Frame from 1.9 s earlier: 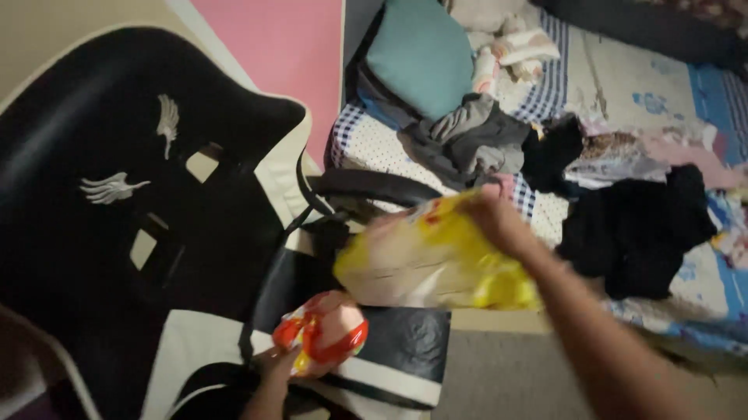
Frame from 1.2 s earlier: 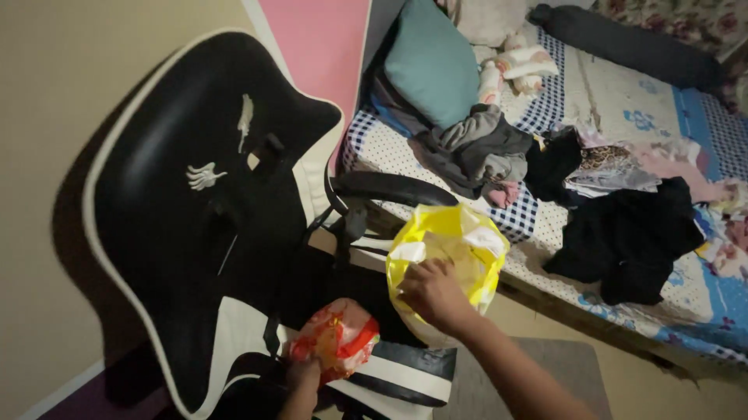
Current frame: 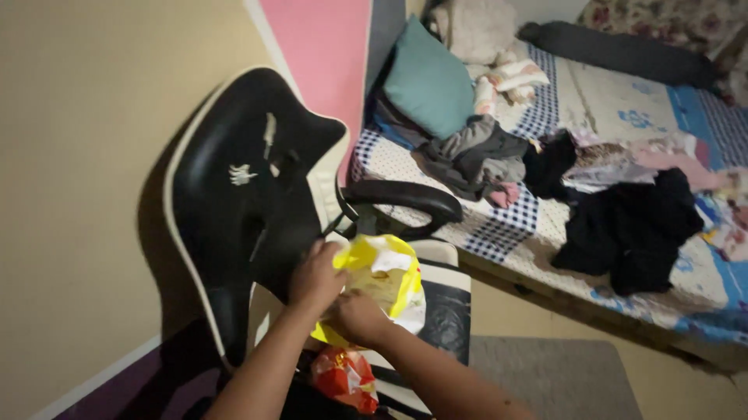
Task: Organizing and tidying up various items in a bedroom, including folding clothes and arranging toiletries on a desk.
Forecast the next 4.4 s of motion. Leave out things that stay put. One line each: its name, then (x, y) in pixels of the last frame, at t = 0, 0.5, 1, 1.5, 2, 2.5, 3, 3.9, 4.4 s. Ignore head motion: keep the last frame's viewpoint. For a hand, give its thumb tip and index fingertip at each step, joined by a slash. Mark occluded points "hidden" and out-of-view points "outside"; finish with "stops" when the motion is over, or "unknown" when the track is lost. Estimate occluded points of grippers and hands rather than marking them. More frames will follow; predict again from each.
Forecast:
yellow and white plastic bag: (376, 286) (386, 279) (405, 245) (392, 241) (392, 241) (392, 241) (392, 241) hidden hidden
dark gray fabric item with straps: (363, 222) (363, 222) (363, 222) (371, 236) (374, 246) (418, 193) (579, 170) outside outside
left hand: (343, 273)/(338, 253) (353, 249)/(341, 241) (350, 232)/(343, 227) (332, 242)/(330, 243) (322, 283)/(322, 270) (349, 270)/(339, 255) (550, 179)/(539, 192) outside outside
right hand: (330, 323)/(326, 318) (428, 237)/(430, 213) (395, 216)/(390, 213) (359, 262)/(357, 251) (365, 256)/(366, 253) (462, 211)/(453, 205) (639, 196)/(627, 187) outside outside

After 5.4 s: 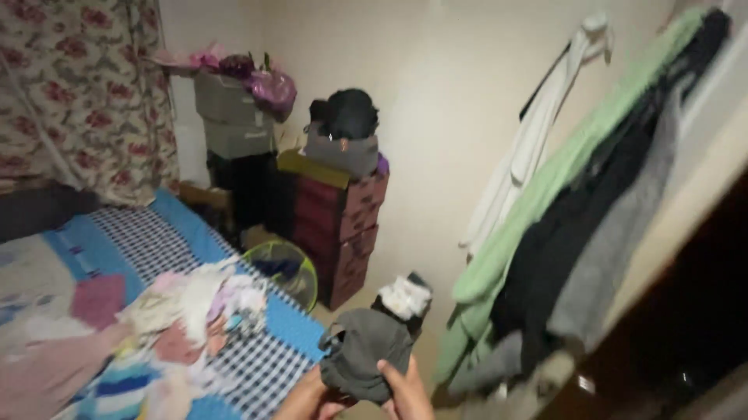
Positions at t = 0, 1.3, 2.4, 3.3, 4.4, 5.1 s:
dark gray fabric item with straps: (366, 352) (313, 216) (321, 223) (361, 196) (343, 212) hidden
maroon fabric drawer: (366, 194) (366, 194) (364, 192) (395, 193) (394, 183) (376, 182)
left hand: (339, 358)/(354, 362) (311, 218)/(302, 217) (322, 225)/(312, 228) (362, 199)/(352, 201) (384, 208)/(367, 192) (358, 196)/(327, 187)
right hand: (383, 357)/(389, 339) (358, 219)/(356, 218) (354, 200)/(349, 195) (385, 206)/(384, 205) (353, 215)/(347, 212) (369, 195)/(365, 189)

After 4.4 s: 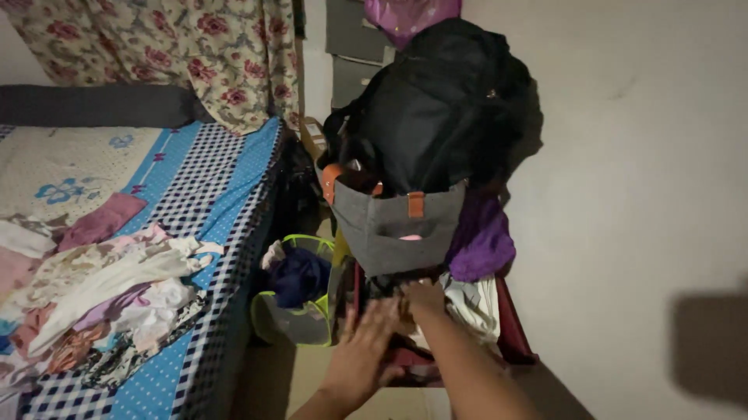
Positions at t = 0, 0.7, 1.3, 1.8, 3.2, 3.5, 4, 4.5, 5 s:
maroon fabric drawer: (442, 356) (416, 309) (398, 304) (377, 320) hidden hidden hidden hidden hidden
mesh laundry hamper with lime trim: (297, 292) (297, 292) (297, 292) (297, 292) (297, 292) (297, 292) (297, 292) (297, 303) (294, 367)
left hand: (399, 376)/(389, 313) (380, 302)/(321, 249) (343, 297)/(304, 268) (51, 373)/(104, 326) outside (46, 308)/(81, 289) (199, 312)/(212, 305) (250, 334)/(248, 335) (287, 413)/(285, 411)
right hand: (400, 304)/(406, 287) (419, 307)/(435, 283) (374, 350)/(389, 312) (238, 329)/(252, 281) (96, 275)/(122, 250) (227, 242)/(239, 231) (307, 333)/(296, 318) (320, 364)/(321, 363) (302, 381)/(296, 362)

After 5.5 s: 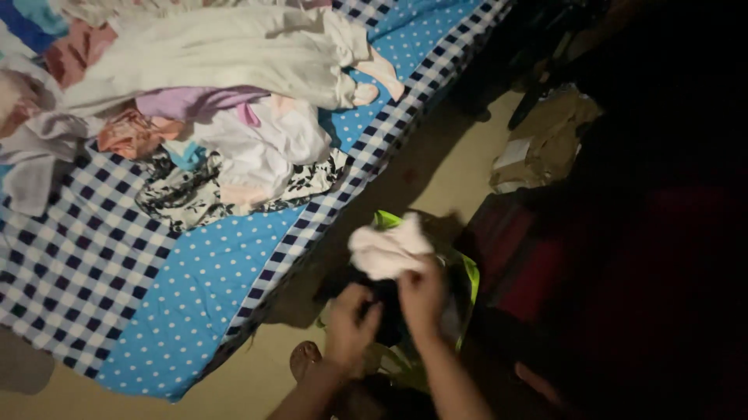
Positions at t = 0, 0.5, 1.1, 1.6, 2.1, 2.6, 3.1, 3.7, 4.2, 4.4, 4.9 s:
mesh laundry hamper with lime trim: (403, 297) (412, 297) (422, 290) (427, 255) (427, 255) (427, 255) (427, 255) (427, 255) (427, 255) (427, 255) hidden
small pale pink cloth: (389, 247) (417, 313) (409, 321) (409, 321) (409, 321) (409, 321) (409, 321) (409, 321) hidden hidden hidden
left hand: (377, 310)/(370, 300) (415, 347)/(414, 333) (394, 268)/(391, 262) (413, 197)/(414, 187) (415, 174)/(446, 160) (427, 166)/(444, 154) (475, 191)/(473, 172) unknown
right hand: (404, 272)/(412, 257) (435, 318)/(448, 290) (453, 240)/(454, 231) (454, 173)/(458, 184) (428, 153)/(423, 161) (464, 160)/(452, 159) (500, 193)/(500, 188) unknown

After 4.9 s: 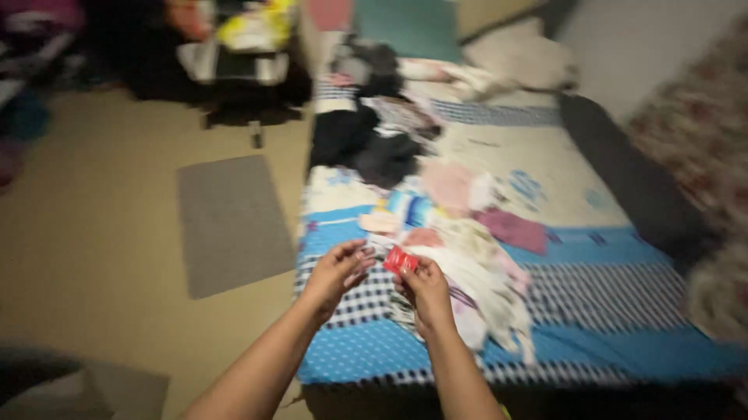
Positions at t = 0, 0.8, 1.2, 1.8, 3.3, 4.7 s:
small red sachet: (401, 261) (223, 176) (236, 98) (171, 67) outside outside
left hand: (359, 254)/(362, 245) (28, 192)/(98, 161) outside/(51, 120) outside outside outside
right hand: (403, 270)/(409, 260) (229, 176)/(235, 174) (243, 103)/(245, 106) (180, 69)/(178, 70) outside outside

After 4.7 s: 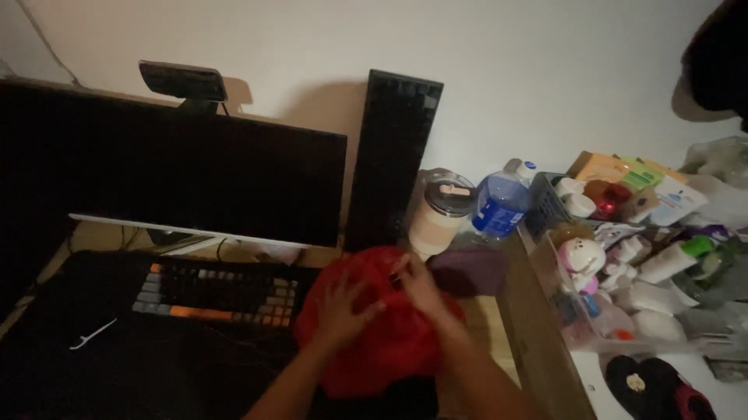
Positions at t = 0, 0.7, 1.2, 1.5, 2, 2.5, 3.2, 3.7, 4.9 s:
red bag: (376, 321) (398, 337) (394, 324) (393, 333) (429, 315) hidden hidden hidden hidden
left hand: (385, 309)/(366, 282) (363, 289)/(359, 260) (362, 272)/(365, 256) (395, 287)/(400, 278) (483, 293)/(534, 327) outside unknown
right hand: (402, 270)/(401, 268) (409, 281)/(411, 278) (383, 288)/(386, 294) (422, 291)/(422, 295) outside outside unknown

